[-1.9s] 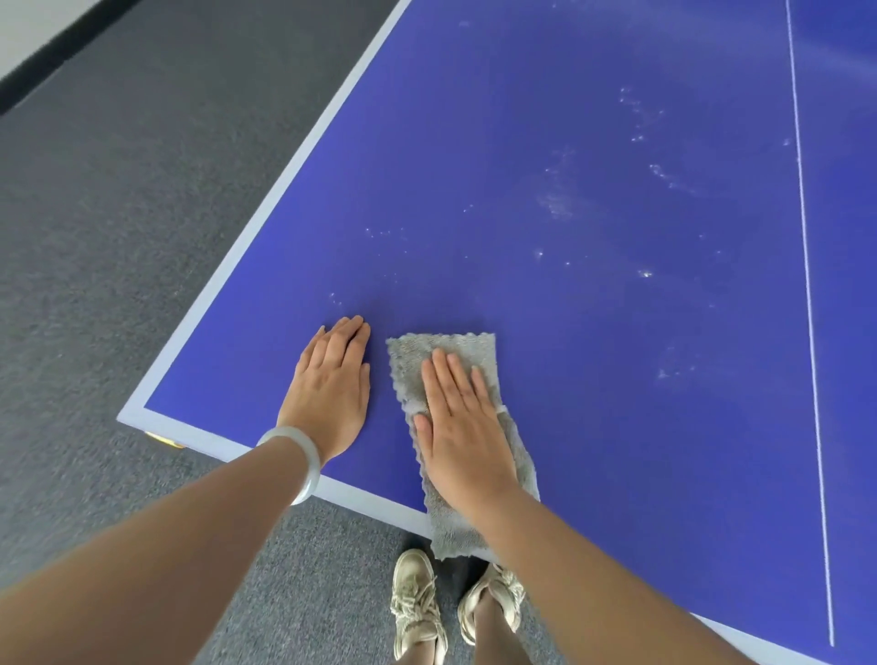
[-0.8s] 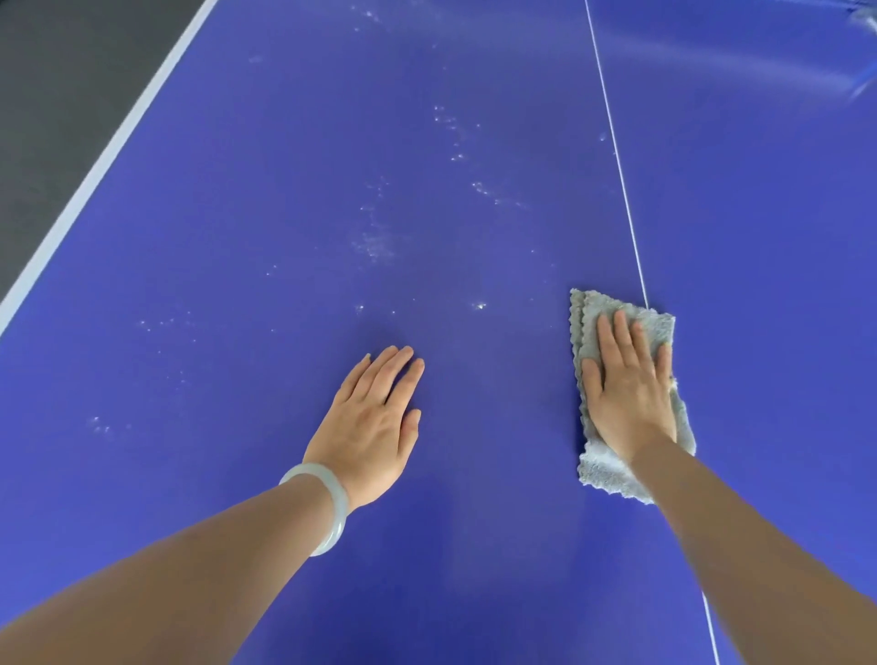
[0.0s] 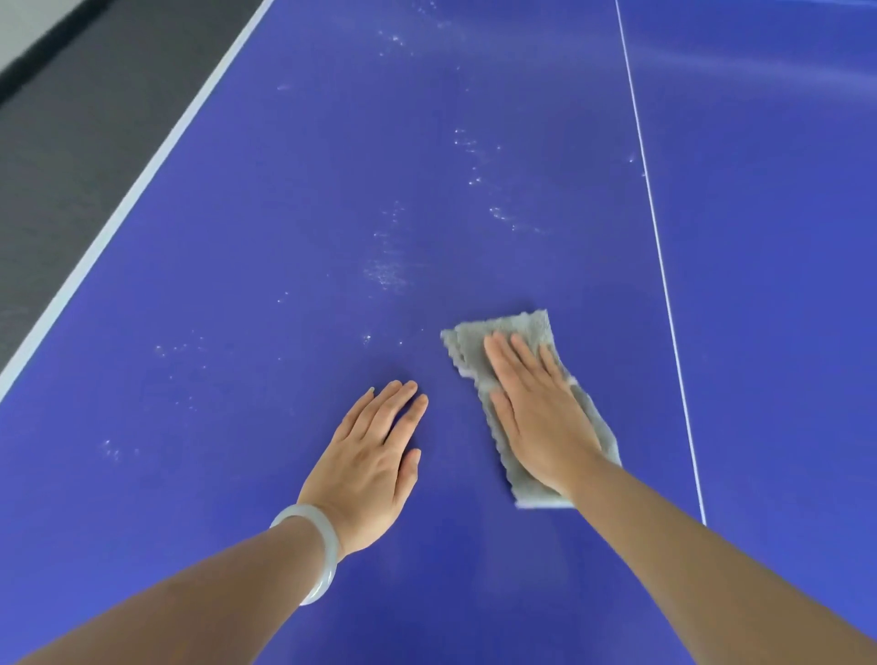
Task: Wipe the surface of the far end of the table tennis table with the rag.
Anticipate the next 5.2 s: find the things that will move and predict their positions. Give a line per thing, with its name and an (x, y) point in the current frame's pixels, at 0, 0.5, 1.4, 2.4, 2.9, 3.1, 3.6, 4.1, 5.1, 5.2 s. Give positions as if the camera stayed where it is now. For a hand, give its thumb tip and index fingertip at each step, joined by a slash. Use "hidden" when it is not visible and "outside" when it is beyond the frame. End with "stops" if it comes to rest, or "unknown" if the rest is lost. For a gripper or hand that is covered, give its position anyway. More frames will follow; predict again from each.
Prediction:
gray cleaning rag: (534, 407) (580, 288) (553, 333) (462, 437) (424, 378) (309, 465) (232, 497) (201, 382) (187, 376) (128, 480)
left hand: (413, 447)/(414, 402) (412, 447)/(414, 403) (412, 448)/(414, 402) (381, 441)/(397, 401) (143, 468)/(149, 424) (149, 472)/(152, 423) (153, 474)/(155, 427) (122, 470)/(143, 424) outside/(11, 443) outside/(12, 442)
right hand: (499, 388)/(494, 344) (556, 258)/(586, 232) (515, 306)/(521, 269) (426, 410)/(441, 360) (401, 338)/(436, 307) (272, 440)/(291, 387) (189, 474)/(211, 417) (165, 371)/(150, 333) (145, 359)/(165, 314) (85, 480)/(101, 421)

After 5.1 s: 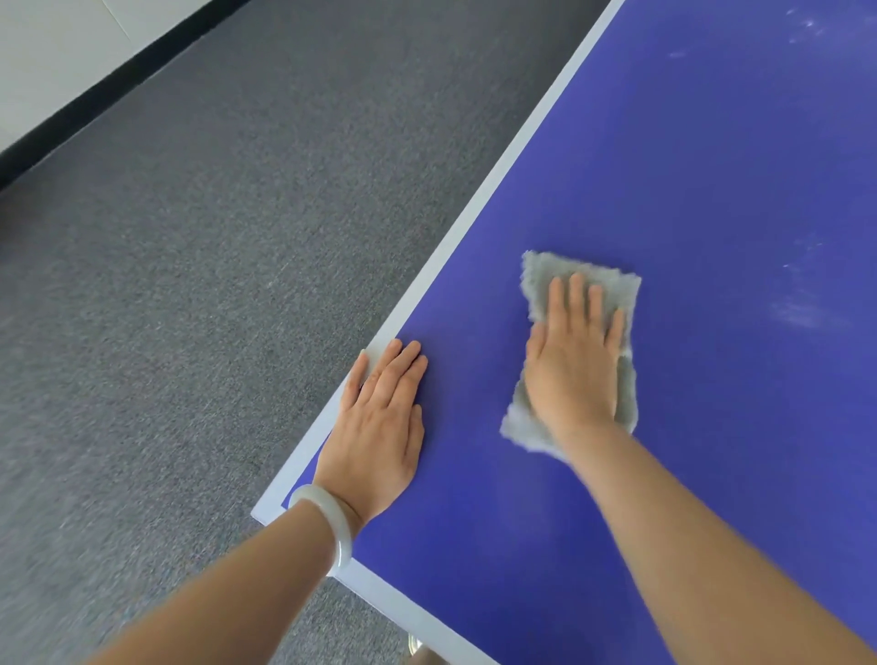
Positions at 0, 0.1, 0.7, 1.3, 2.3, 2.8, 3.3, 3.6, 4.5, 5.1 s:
gray cleaning rag: (575, 355) (525, 443) (543, 355) (456, 351) (558, 622) (527, 601) (867, 642) outside (767, 435) (770, 341)
left hand: (414, 404)/(419, 361) (413, 404)/(419, 361) (405, 406)/(393, 360) (337, 401)/(338, 396) (330, 411)/(324, 439) (368, 426)/(337, 398) (559, 407)/(537, 362) (556, 405)/(535, 362) (664, 292)/(662, 248) (672, 280)/(664, 237)
right hand: (546, 324)/(563, 283) (487, 427)/(496, 371) (506, 331)/(513, 287) (409, 330)/(416, 284) (502, 642)/(461, 577) (473, 588)/(499, 508) (821, 582)/(819, 522) outside (753, 385)/(780, 341) (758, 295)/(786, 264)

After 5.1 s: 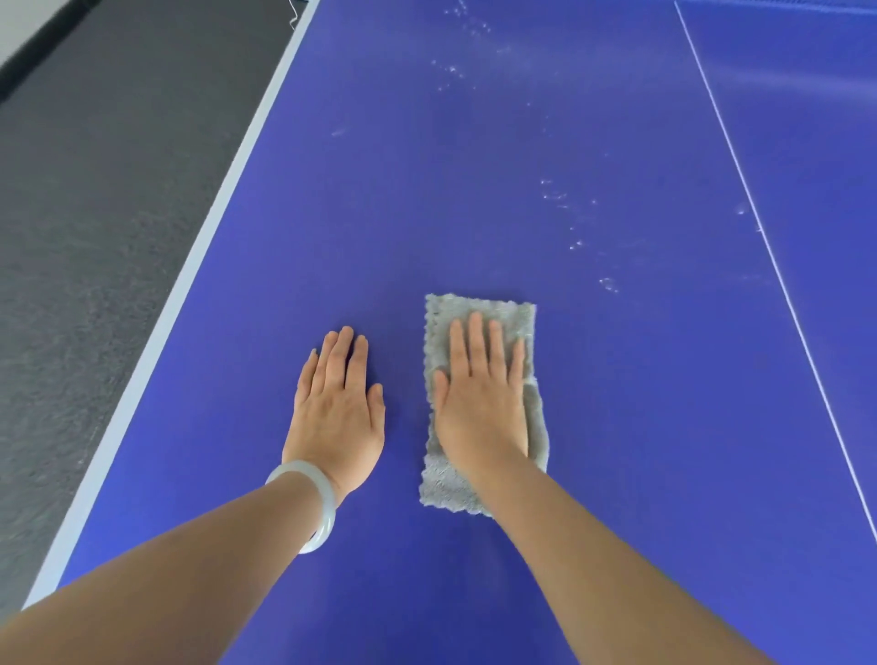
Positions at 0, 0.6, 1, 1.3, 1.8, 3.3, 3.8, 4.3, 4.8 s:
gray cleaning rag: (482, 403) (468, 395) (504, 363) (582, 348) (669, 387) (720, 303) (596, 294) (631, 328) (594, 428)
left hand: (370, 382)/(354, 336) (373, 380)/(356, 337) (372, 380)/(354, 340) (374, 380)/(355, 342) (379, 382)/(356, 343) (540, 360)/(530, 316) (539, 360)/(530, 316) (538, 360)/(527, 318) (508, 352)/(519, 313)
right hand: (451, 366)/(472, 320) (426, 373)/(428, 328) (471, 332)/(477, 290) (555, 314)/(567, 276) (641, 349)/(653, 306) (694, 269)/(698, 241) (561, 274)/(541, 244) (590, 311)/(571, 278) (565, 397)/(562, 361)

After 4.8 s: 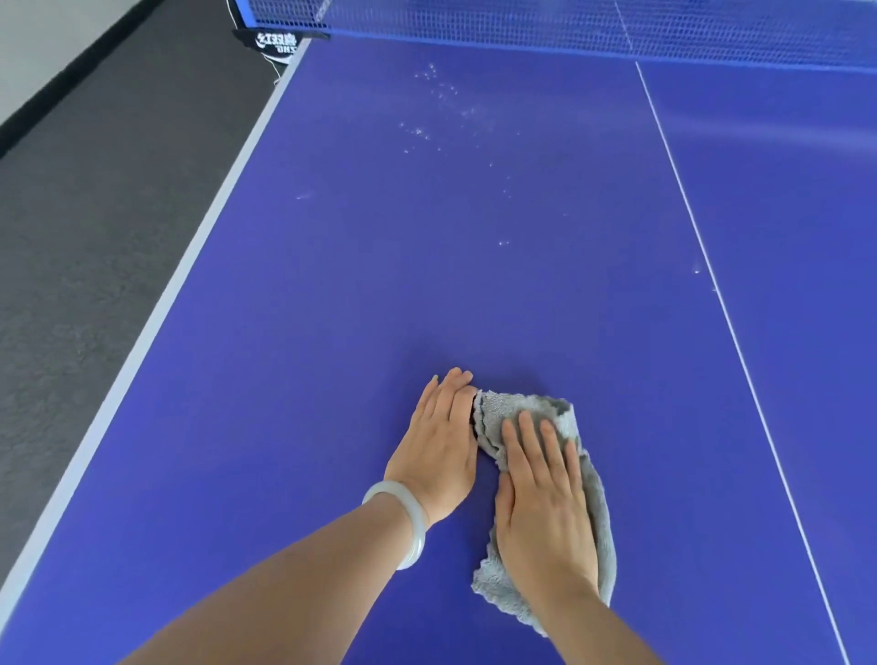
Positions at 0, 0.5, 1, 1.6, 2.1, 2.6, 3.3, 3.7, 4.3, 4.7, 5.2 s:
gray cleaning rag: (543, 505) (544, 504) (470, 508) (293, 651) (293, 662) (321, 623) (320, 572) (228, 464) (230, 300) (165, 430) (262, 300)
left hand: (458, 422)/(470, 381) (245, 586)/(260, 519) (236, 590)/(246, 522) (223, 608)/(243, 530) (125, 659)/(183, 599) (207, 417)/(256, 384) (214, 413)/(261, 383) (208, 397)/(258, 386) (259, 238)/(297, 236) stops
right hand: (512, 472)/(514, 430) (516, 465)/(518, 418) (437, 485)/(427, 428) (274, 607)/(311, 534) (285, 598)/(311, 533) (333, 568)/(377, 520) (329, 520)/(373, 486) (247, 432)/(301, 424) (250, 278)/(291, 284) (189, 402)/(241, 409) (277, 274)/(323, 288)

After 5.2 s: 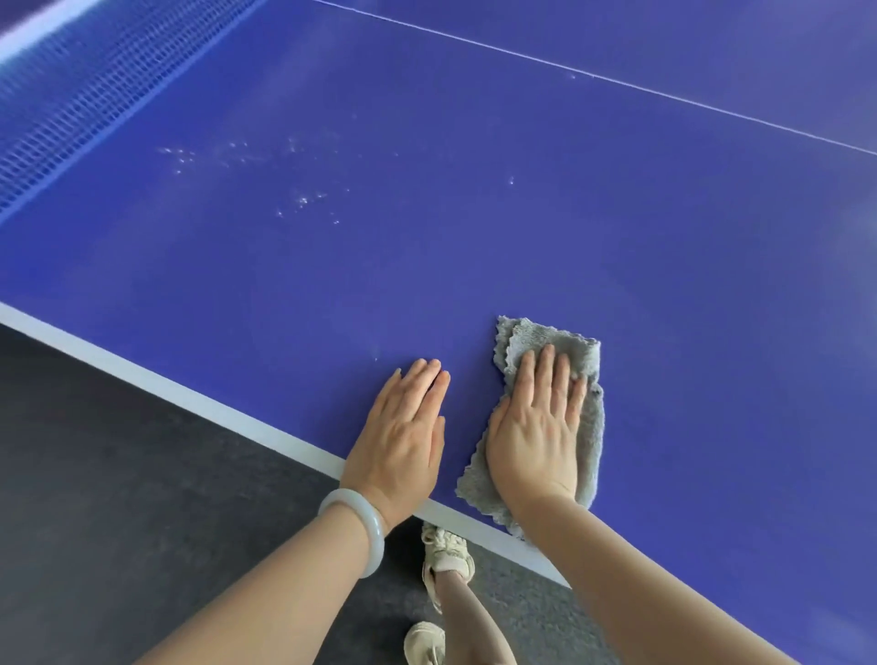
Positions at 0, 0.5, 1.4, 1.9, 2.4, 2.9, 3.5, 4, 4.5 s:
gray cleaning rag: (537, 425) (470, 327) (485, 375) (457, 364) (403, 367) (471, 300) (505, 192) (565, 157) (564, 172)
left hand: (435, 416)/(440, 376) (281, 349)/(266, 316) (260, 363)/(260, 315) (256, 367)/(261, 316) (253, 372)/(264, 318) (345, 247)/(328, 220) (401, 243)/(404, 217) (401, 245)/(405, 219) (416, 227)/(414, 219)
right hand: (512, 398)/(538, 352) (443, 303)/(435, 269) (452, 373)/(431, 332) (422, 361)/(410, 324) (372, 365)/(355, 325) (446, 286)/(434, 254) (494, 164)/(499, 136) (548, 135)/(553, 113) (543, 148)/(545, 127)

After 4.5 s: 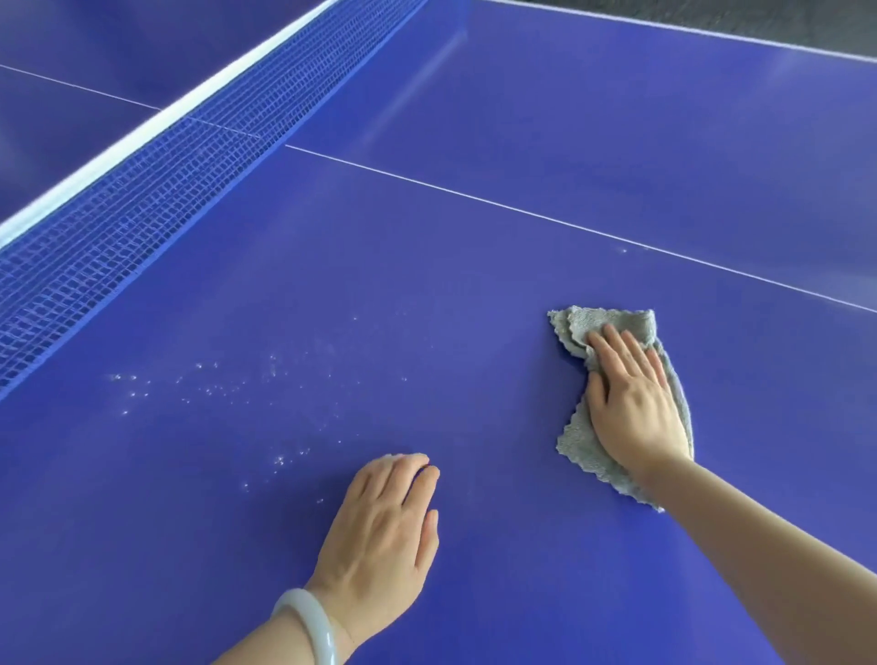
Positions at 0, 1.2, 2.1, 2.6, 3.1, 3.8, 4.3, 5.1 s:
gray cleaning rag: (628, 403) (644, 354) (595, 462) (462, 424) (454, 469) (375, 562) (213, 539) (310, 518)
left hand: (429, 515)/(426, 477) (452, 434)/(440, 397) (274, 590)/(262, 538) (275, 588)/(268, 535) (269, 588)/(268, 534) (167, 601)/(178, 552) (73, 607)/(85, 554) (65, 605)/(81, 553)
right hand: (598, 369)/(596, 334) (627, 322)/(632, 293) (570, 432)/(566, 390) (430, 411)/(425, 363) (424, 455)/(405, 409) (336, 549)/(332, 488) (168, 517)/(170, 459) (279, 522)/(253, 484)

